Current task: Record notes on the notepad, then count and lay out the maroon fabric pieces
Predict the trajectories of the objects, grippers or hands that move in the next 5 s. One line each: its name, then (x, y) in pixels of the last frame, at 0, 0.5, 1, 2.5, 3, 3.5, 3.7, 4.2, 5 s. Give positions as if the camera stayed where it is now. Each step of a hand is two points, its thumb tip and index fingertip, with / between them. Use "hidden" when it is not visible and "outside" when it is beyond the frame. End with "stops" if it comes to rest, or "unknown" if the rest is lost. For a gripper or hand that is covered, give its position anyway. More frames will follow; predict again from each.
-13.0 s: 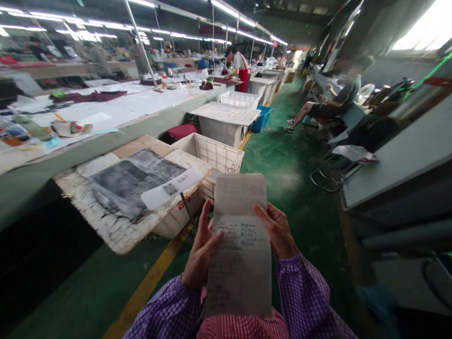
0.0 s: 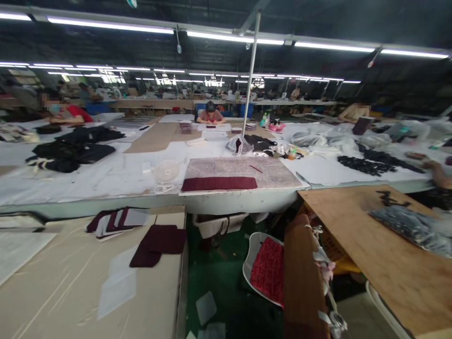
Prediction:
white notepad with yellow cover: hidden hidden (201, 205) (237, 162) (238, 163) stops
red pencil: (256, 169) (256, 169) (256, 169) (256, 169) (256, 169) (256, 168) (255, 157) (248, 156) (246, 161)

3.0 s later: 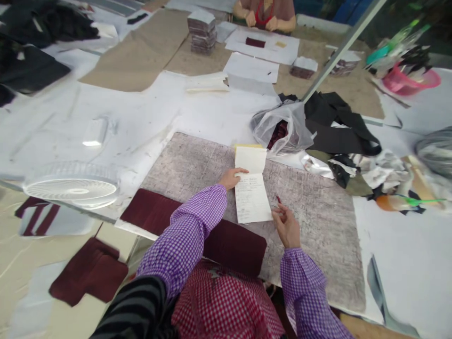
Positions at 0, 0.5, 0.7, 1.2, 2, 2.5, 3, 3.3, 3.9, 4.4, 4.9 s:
red pencil: (281, 207) (284, 213) (295, 196) (280, 183) (271, 190) (268, 192) (273, 191) stops
right hand: (273, 212)/(277, 205) (283, 215)/(286, 214) (286, 195)/(286, 199) (265, 176)/(266, 178) (253, 180)/(255, 183) (252, 181)/(254, 184) (257, 179)/(259, 182) stops

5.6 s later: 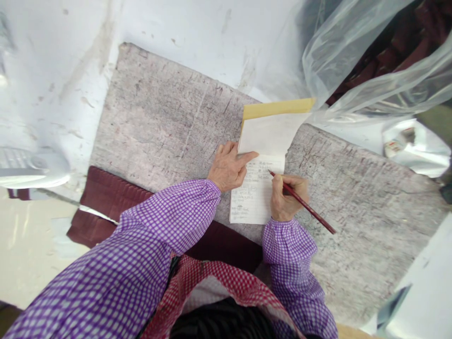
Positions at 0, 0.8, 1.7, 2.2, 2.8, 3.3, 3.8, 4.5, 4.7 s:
red pencil: (302, 202) (286, 196) (298, 198) (310, 198) (334, 210) (311, 229) (318, 210) (307, 206) (306, 205)
right hand: (277, 176)/(278, 181) (265, 175)/(265, 179) (279, 173)/(279, 179) (294, 172)/(294, 174) (323, 181)/(323, 176) (288, 190)/(294, 192) (290, 179)/(295, 182) (285, 179)/(288, 183) (286, 179)/(288, 181)

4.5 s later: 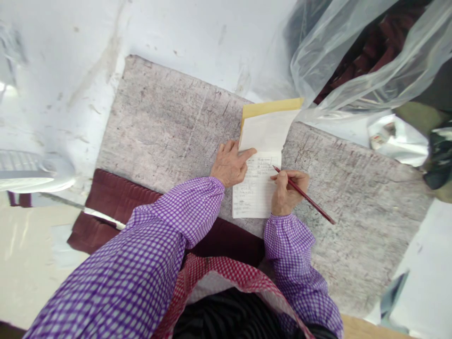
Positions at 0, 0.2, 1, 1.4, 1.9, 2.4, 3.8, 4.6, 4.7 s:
red pencil: (304, 194) (303, 194) (316, 196) (308, 191) (309, 194) (302, 198) (310, 190) stops
right hand: (283, 171)/(286, 175) (283, 171)/(285, 173) (286, 174)/(285, 173) (281, 173)/(279, 174) (285, 173)/(282, 172) (287, 173)/(285, 168) (285, 178)/(275, 186) stops

